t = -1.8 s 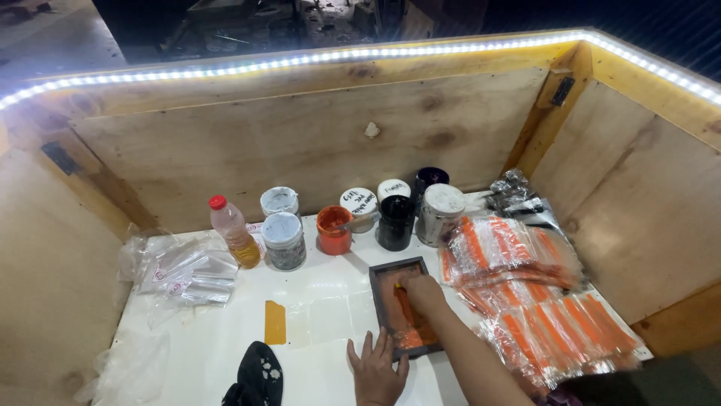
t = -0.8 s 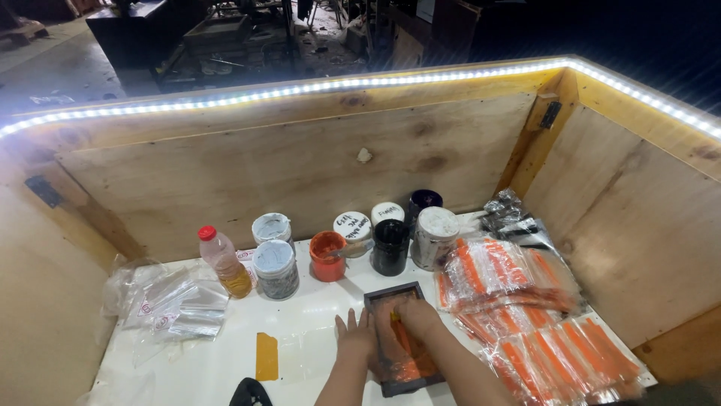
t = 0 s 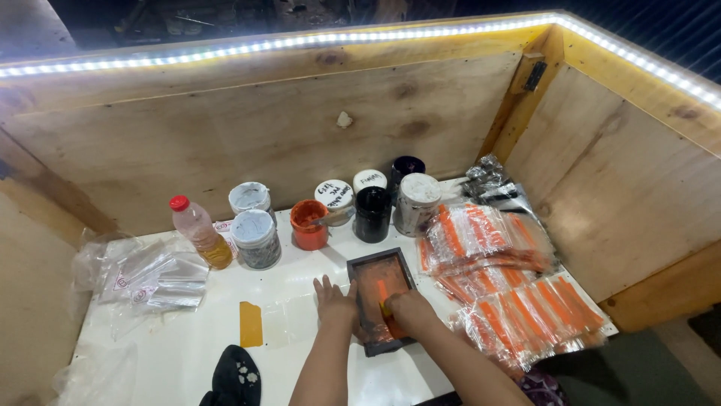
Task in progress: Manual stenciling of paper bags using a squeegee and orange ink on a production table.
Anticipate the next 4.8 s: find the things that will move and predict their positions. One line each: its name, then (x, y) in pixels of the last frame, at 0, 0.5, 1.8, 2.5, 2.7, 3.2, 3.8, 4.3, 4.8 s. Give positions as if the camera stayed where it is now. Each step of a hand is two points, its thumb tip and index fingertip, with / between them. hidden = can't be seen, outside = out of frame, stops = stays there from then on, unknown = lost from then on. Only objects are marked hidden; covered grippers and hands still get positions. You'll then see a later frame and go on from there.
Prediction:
small yellow squeegee: (386, 308) (393, 326) (374, 284) (390, 329) (391, 304) (375, 287) (388, 303) (391, 287) (392, 297)
left hand: (366, 343)/(354, 282) (369, 343)/(355, 281) (358, 333)/(358, 296) (362, 341)/(359, 294) (358, 343)/(359, 294) (362, 342)/(357, 301) (363, 342)/(358, 301) (362, 345)/(356, 293) (364, 343)/(358, 291)
right hand: (403, 315)/(393, 315) (409, 331)/(400, 334) (384, 286)/(381, 287) (410, 327)/(399, 332) (404, 321)/(388, 310) (390, 299)/(384, 293) (395, 310)/(382, 314) (401, 289)/(400, 294) (396, 304)/(390, 304)

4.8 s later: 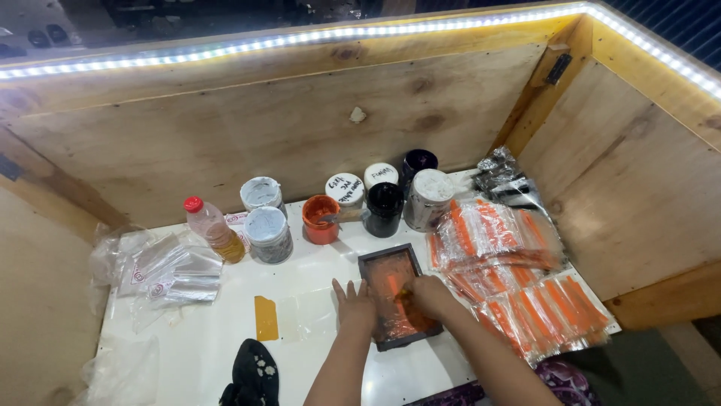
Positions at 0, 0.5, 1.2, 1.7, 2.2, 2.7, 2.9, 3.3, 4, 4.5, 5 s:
small yellow squeegee: (403, 293) (391, 293) (386, 271) (392, 300) (404, 301) (400, 279) (407, 299) (393, 278) (392, 306) (404, 320) (419, 330)
left hand: (378, 342)/(371, 290) (375, 340)/(370, 292) (368, 337)/(369, 298) (374, 340)/(371, 293) (375, 340)/(371, 294) (378, 342)/(370, 291) (375, 339)/(370, 292) (370, 336)/(370, 296) (367, 317)/(370, 289) (375, 334)/(354, 300) (359, 347)/(339, 317)
right hand: (407, 300)/(401, 300) (404, 308)/(400, 305) (395, 272)/(389, 273) (412, 307)/(406, 309) (414, 315)/(398, 309) (410, 287)/(408, 285) (420, 309)/(412, 309) (388, 282)/(398, 284) (400, 306)/(400, 310) (425, 326)/(405, 313) (432, 321)/(433, 310)

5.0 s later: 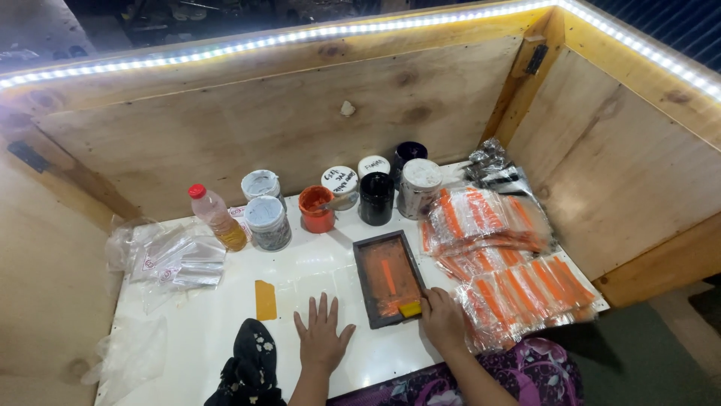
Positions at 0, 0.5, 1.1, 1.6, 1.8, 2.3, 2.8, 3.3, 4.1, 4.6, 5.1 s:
dark wooden stencil screen frame: (391, 279) (391, 279) (393, 277) (396, 274) (398, 272) (420, 257) (362, 283) (358, 286) (351, 285) (361, 284) (361, 285)
small yellow squeegee: (410, 308) (410, 308) (415, 308) (416, 304) (419, 301) (444, 289) (383, 314) (375, 316) (365, 316) (376, 318) (376, 318)
left hand: (353, 324)/(335, 298) (356, 325)/(341, 299) (355, 325)/(336, 300) (355, 325)/(335, 299) (354, 326)/(337, 297) (352, 327)/(335, 302) (353, 331)/(336, 303) (354, 332)/(329, 303) (347, 329)/(321, 301) (354, 332)/(330, 302) (355, 332)/(331, 303)
right hand: (423, 300)/(425, 291) (419, 297)/(427, 291) (426, 296)/(426, 298) (427, 295)/(427, 297) (431, 293)/(430, 293) (456, 281)/(451, 282) (399, 298)/(397, 306) (391, 305)/(388, 299) (383, 312)/(381, 299) (396, 311)/(392, 295) (396, 310)/(389, 298)

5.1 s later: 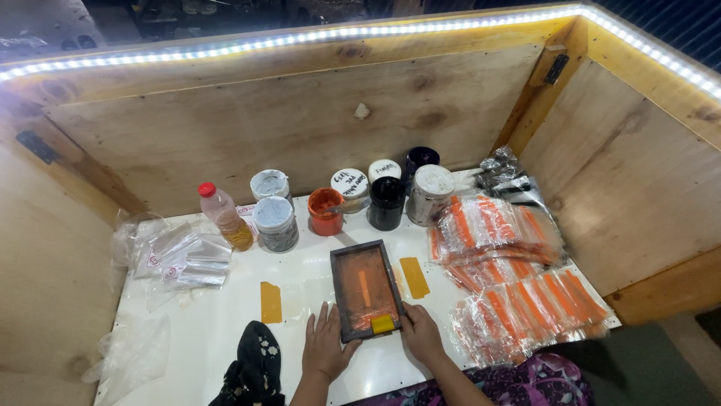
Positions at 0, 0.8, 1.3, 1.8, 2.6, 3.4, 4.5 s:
small yellow squeegee: (383, 324) (383, 322) (379, 322) (377, 321) (370, 306) (368, 296) (371, 294)
left hand: (360, 337)/(337, 307) (346, 308)/(334, 288) (349, 297)/(340, 279) (345, 299)/(341, 280) (358, 312)/(342, 280) (352, 310)/(340, 280) (345, 307)/(340, 281)
right hand: (403, 316)/(396, 304) (376, 333)/(377, 315) (391, 327)/(388, 330) (389, 326)/(380, 323) (382, 314)/(377, 312) (374, 305)/(373, 303) (378, 301)/(374, 296)

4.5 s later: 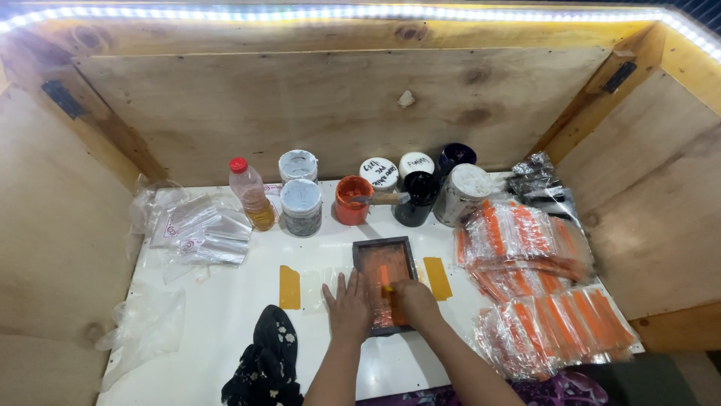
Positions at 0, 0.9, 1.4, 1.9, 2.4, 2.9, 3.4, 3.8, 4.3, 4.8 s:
small yellow squeegee: (389, 290) (395, 302) (385, 271) (387, 296) (393, 272) (380, 275) (392, 315) (392, 283) (392, 286) (381, 275)
right hand: (397, 299)/(393, 293) (389, 307)/(400, 311) (397, 280)/(389, 277) (393, 311)/(396, 305) (397, 271)/(394, 268) (394, 302)/(386, 289) (396, 317)/(392, 315) (391, 290)/(399, 289) (399, 290)/(392, 285) (393, 299)/(387, 287)

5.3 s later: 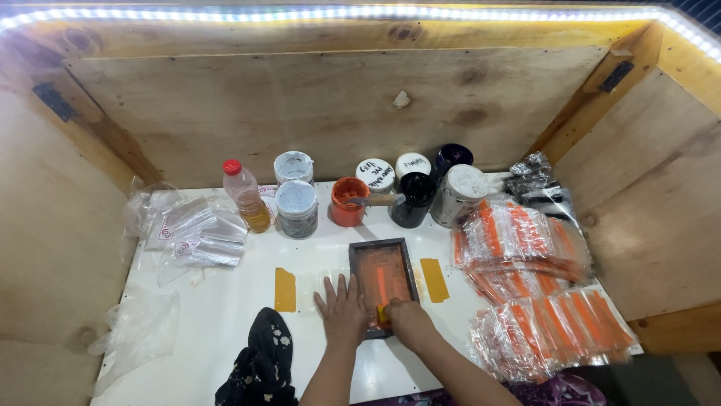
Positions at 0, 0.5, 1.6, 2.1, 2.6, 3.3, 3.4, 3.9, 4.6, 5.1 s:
small yellow squeegee: (383, 315) (390, 260) (376, 269) (378, 275) (374, 264) (381, 301) (383, 307) (393, 297) (390, 311) (390, 308)
right hand: (399, 320)/(392, 322) (395, 261)/(390, 260) (391, 288)/(377, 269) (387, 297)/(371, 286) (387, 279)/(378, 268) (396, 317)/(388, 309) (400, 313)/(391, 313) (398, 299)/(398, 286) (406, 318)/(392, 305) (392, 317)/(388, 307)

